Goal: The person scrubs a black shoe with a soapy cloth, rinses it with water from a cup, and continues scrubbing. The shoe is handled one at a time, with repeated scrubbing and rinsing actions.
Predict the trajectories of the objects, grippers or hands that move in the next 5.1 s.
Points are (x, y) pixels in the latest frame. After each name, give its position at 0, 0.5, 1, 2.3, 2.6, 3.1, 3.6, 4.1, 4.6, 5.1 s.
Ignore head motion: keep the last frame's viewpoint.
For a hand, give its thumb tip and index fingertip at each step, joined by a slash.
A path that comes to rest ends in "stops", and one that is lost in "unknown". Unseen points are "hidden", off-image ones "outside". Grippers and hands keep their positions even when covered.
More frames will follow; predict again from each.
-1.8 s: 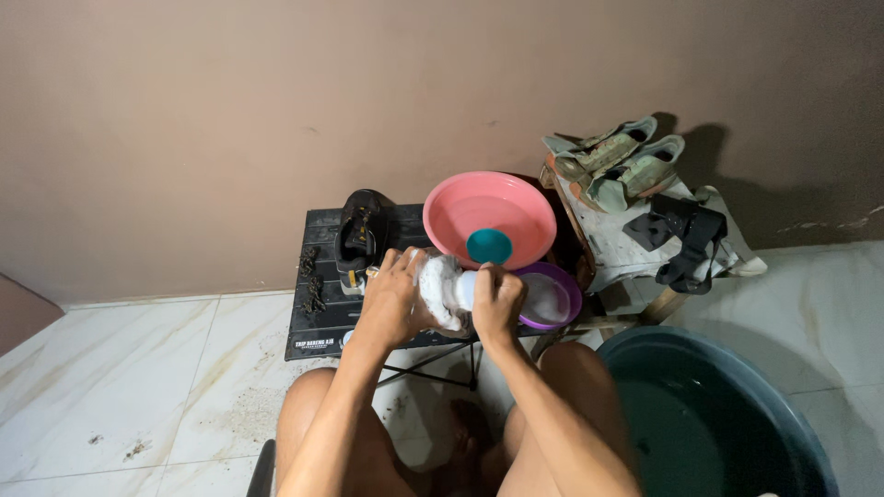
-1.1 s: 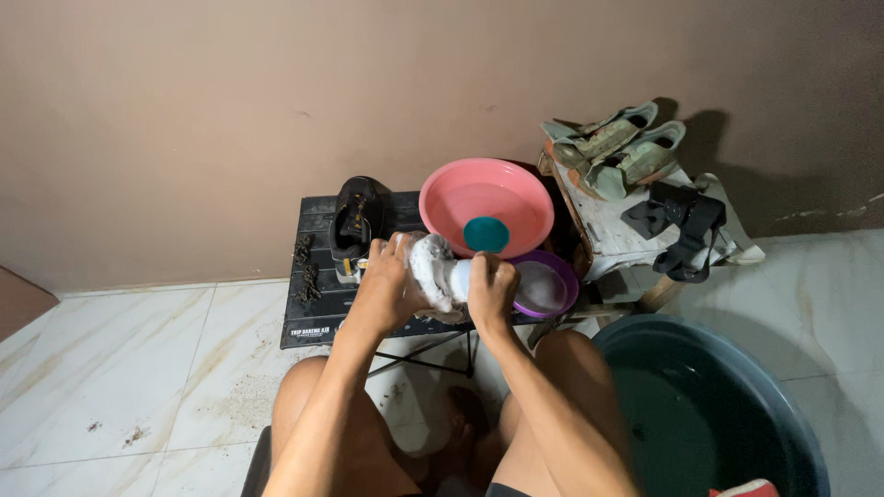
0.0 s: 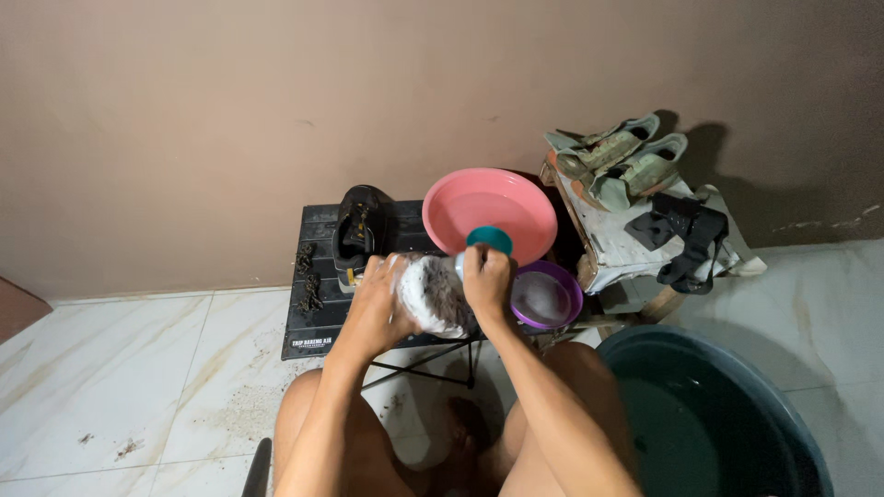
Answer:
black shoe: (434, 295) (392, 307) (396, 314) (405, 313) (410, 314) (420, 303) (420, 296) (418, 297) (418, 296) (421, 313)
white scrub brush: (464, 265) (401, 278) (392, 300) (394, 314) (407, 292) (408, 266) (419, 316) (412, 316) (410, 318) (436, 294)
left hand: (433, 310)/(424, 271) (393, 331)/(375, 284) (411, 330)/(393, 281) (416, 340)/(400, 290) (418, 336)/(400, 285) (425, 331)/(405, 283) (423, 332)/(400, 277) (427, 326)/(407, 279) (429, 329)/(410, 280) (426, 342)/(408, 287)
right hand: (476, 246)/(474, 269) (419, 251)/(423, 276) (411, 272)/(416, 298) (406, 289)/(416, 309) (420, 268)/(426, 287) (418, 236)/(428, 260) (435, 290)/(444, 317) (426, 290)/(437, 315) (417, 294)/(430, 316) (448, 273)/(455, 293)

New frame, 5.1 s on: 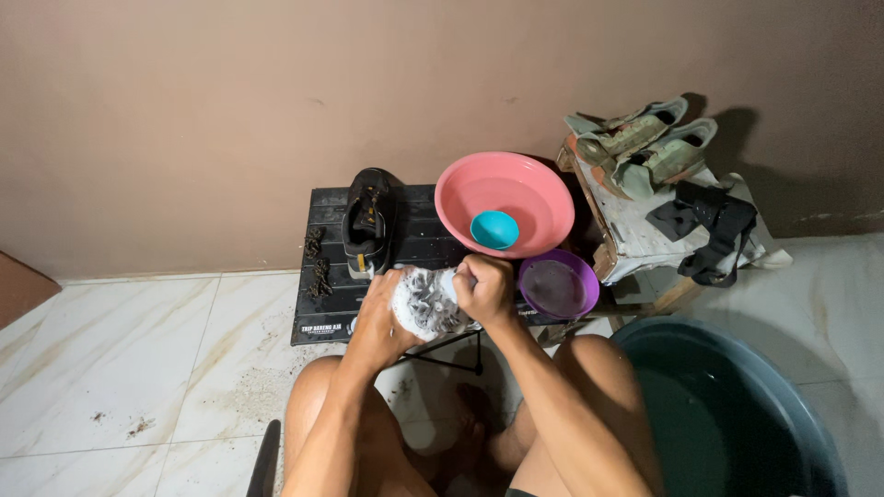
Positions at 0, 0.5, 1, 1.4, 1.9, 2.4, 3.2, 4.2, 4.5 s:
black shoe: (434, 304) (432, 299) (432, 298) (431, 287) (434, 282) (424, 302) (440, 291) (424, 299) (429, 308)
white scrub brush: (450, 284) (456, 286) (455, 290) (427, 322) (401, 323) (438, 291) hidden (432, 307) (428, 289)
left hand: (439, 333)/(421, 277) (439, 323)/(416, 269) (437, 323)/(414, 268) (432, 322)/(408, 265) (419, 315)/(405, 270) (429, 328)/(412, 271) (425, 325)/(418, 277) stops
right hand: (463, 263)/(470, 284) (471, 263)/(479, 284) (471, 265)/(479, 286) (435, 296)/(447, 319) (410, 299)/(424, 321) (448, 269)/(457, 291) (398, 303)/(417, 319) (431, 282)/(448, 302) (441, 260)/(454, 283)

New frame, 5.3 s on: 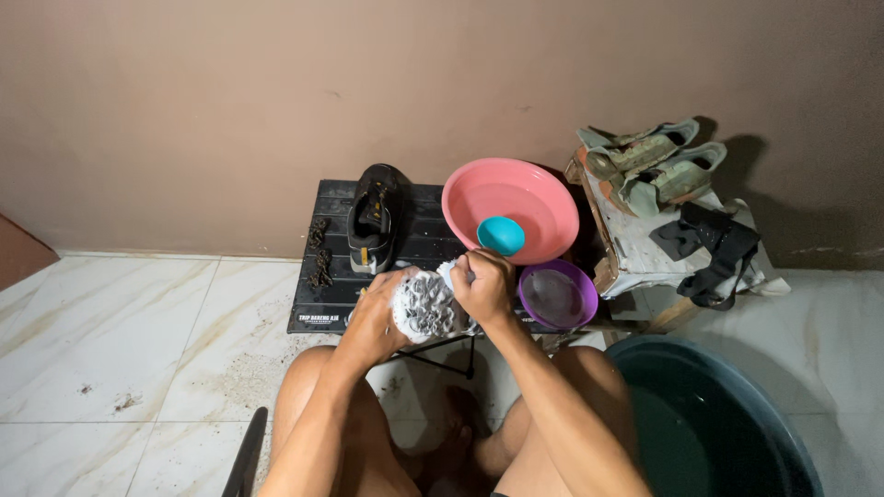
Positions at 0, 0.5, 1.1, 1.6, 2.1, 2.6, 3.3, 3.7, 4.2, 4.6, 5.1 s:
black shoe: (432, 306) (425, 310) (420, 308) (434, 286) (441, 289) (435, 295) (431, 300) (433, 289) (418, 296) (424, 296) (456, 251)
white scrub brush: (450, 273) (427, 288) (416, 291) (412, 329) (396, 340) (491, 281) (547, 295) stops
teal plastic cup: (500, 236) (500, 236) (500, 236) (500, 236) (500, 236) (500, 236) (500, 236) (507, 233) (526, 220) (507, 233) (514, 207)
left hand: (425, 330)/(420, 275) (426, 326)/(422, 272) (425, 327)/(422, 273) (423, 323)/(416, 275) (404, 307)/(407, 265) (412, 318)/(400, 246) (384, 346)/(406, 253) (405, 304)/(420, 267) (460, 317)/(474, 269) (477, 294)/(490, 266) (467, 298)/(450, 196)
right hand: (464, 255)/(471, 282) (437, 268)/(453, 289) (423, 270)/(439, 290) (413, 316)/(437, 334) (400, 319)/(418, 341) (487, 252)/(505, 279) (522, 241)/(530, 239) (517, 238)/(532, 235) (536, 225)/(537, 209) (514, 240)/(520, 239) (522, 217)/(524, 219)

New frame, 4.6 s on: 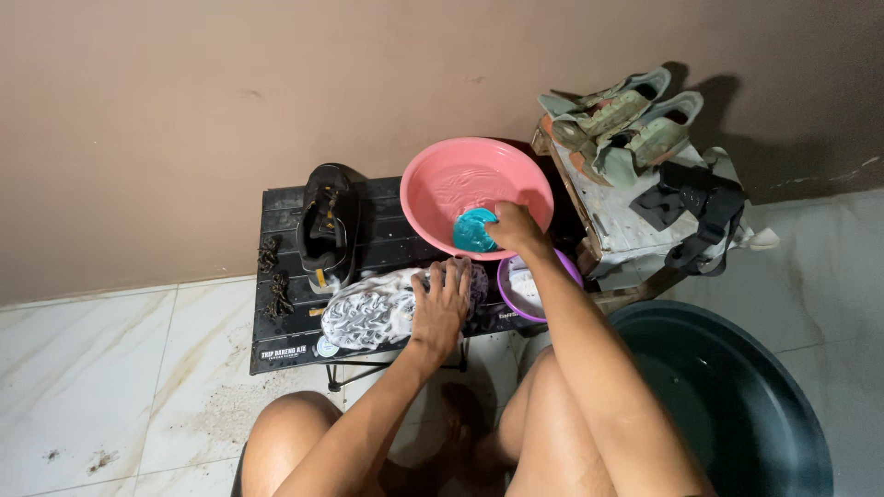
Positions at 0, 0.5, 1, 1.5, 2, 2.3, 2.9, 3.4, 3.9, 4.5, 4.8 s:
black shoe: (398, 304) (421, 262) (412, 251) (417, 250) (421, 256) (410, 261) (418, 261) (420, 273) (399, 257) (365, 248) (367, 247)
teal plastic cup: (477, 231) (478, 206) (454, 191) (435, 179) (422, 181) (413, 184) (414, 179) (389, 209) (482, 204) (461, 234) (439, 222)
left hand: (456, 293)/(465, 261) (442, 311)/(404, 201) (438, 264)/(375, 195) (432, 248)/(393, 180) (449, 232)/(400, 187) (415, 224)/(373, 167) (411, 218)/(401, 170) (411, 225)/(404, 178) (422, 254)/(379, 188) (317, 213)/(308, 182) (302, 212)/(295, 187)
right hand: (488, 225)/(495, 223) (493, 202)/(495, 204) (492, 167)/(498, 167) (470, 158)/(476, 155) (461, 159)/(469, 161) (457, 159)/(467, 158) (459, 156)/(469, 151) (455, 169)/(474, 164) (505, 191)/(515, 186) (466, 230)/(485, 227) (460, 215)/(464, 216)

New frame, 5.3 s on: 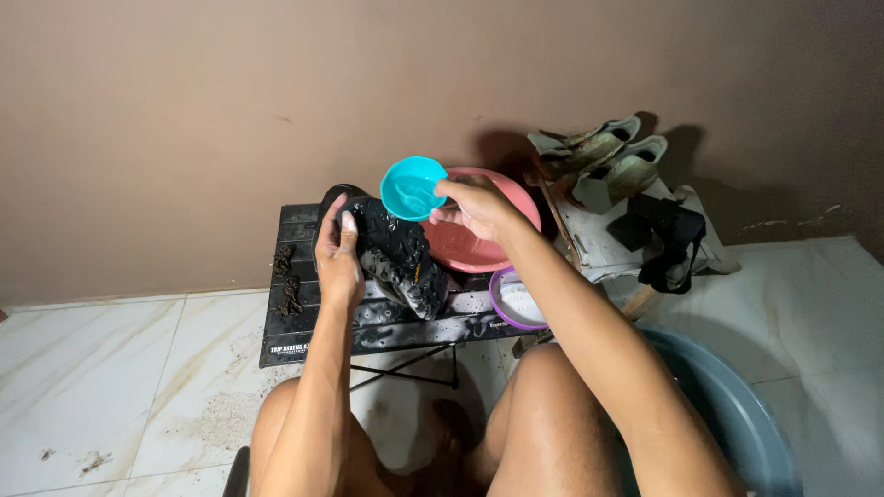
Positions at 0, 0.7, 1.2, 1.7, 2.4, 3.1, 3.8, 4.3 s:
black shoe: (398, 257) (418, 264) (418, 271) (414, 273) (414, 267) (416, 254) (418, 277) (429, 279)
teal plastic cup: (414, 188) (416, 169) (422, 175) (418, 185) (498, 230) (464, 240) (477, 225) (465, 214)
left hand: (343, 215)/(337, 196) (404, 210)/(385, 189) (396, 207)/(387, 185) (396, 209)/(386, 190) (419, 241)/(398, 201) (401, 241)/(392, 194) (440, 259)/(409, 219) (422, 223)/(389, 215)
right hand: (430, 192)/(438, 192) (433, 171)/(453, 173) (440, 177)/(454, 179) (440, 193)/(463, 188) (486, 214)/(515, 209) (474, 235)/(481, 246) (495, 230)/(493, 228) (484, 220)/(482, 218)

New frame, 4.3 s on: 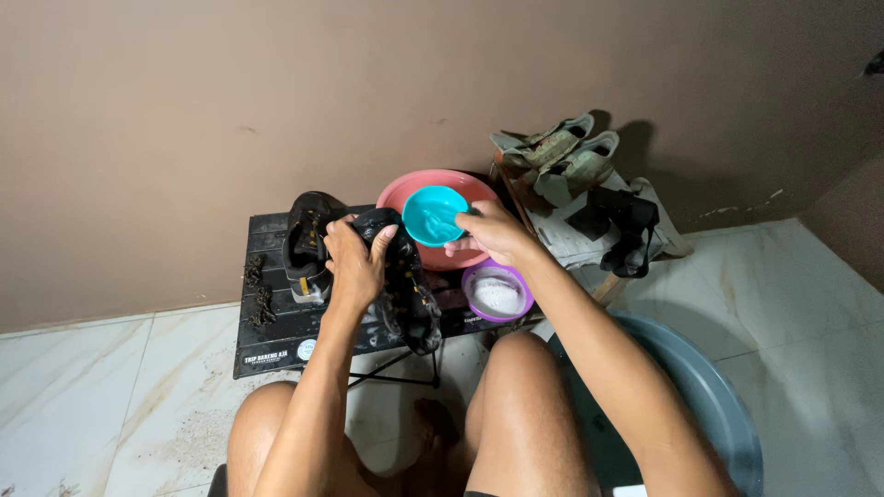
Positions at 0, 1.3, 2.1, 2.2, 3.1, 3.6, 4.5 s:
black shoe: (402, 283) (396, 324) (400, 344) (398, 344) (401, 341) (395, 340) (390, 336)
teal plastic cup: (435, 217) (413, 236) (406, 243) (407, 242) (419, 253) (461, 235) (409, 268)
left hand: (392, 228)/(358, 221) (370, 233)/(361, 236) (386, 271)/(381, 263) (386, 266)/(379, 263) (388, 263)/(374, 271) (387, 263)/(374, 263) (397, 335)/(363, 285)
right hand: (454, 222)/(452, 220) (434, 242)/(428, 236) (412, 252)/(422, 238) (421, 247)/(426, 234) (417, 251)/(431, 224) (451, 241)/(468, 221) (423, 266)/(425, 262)

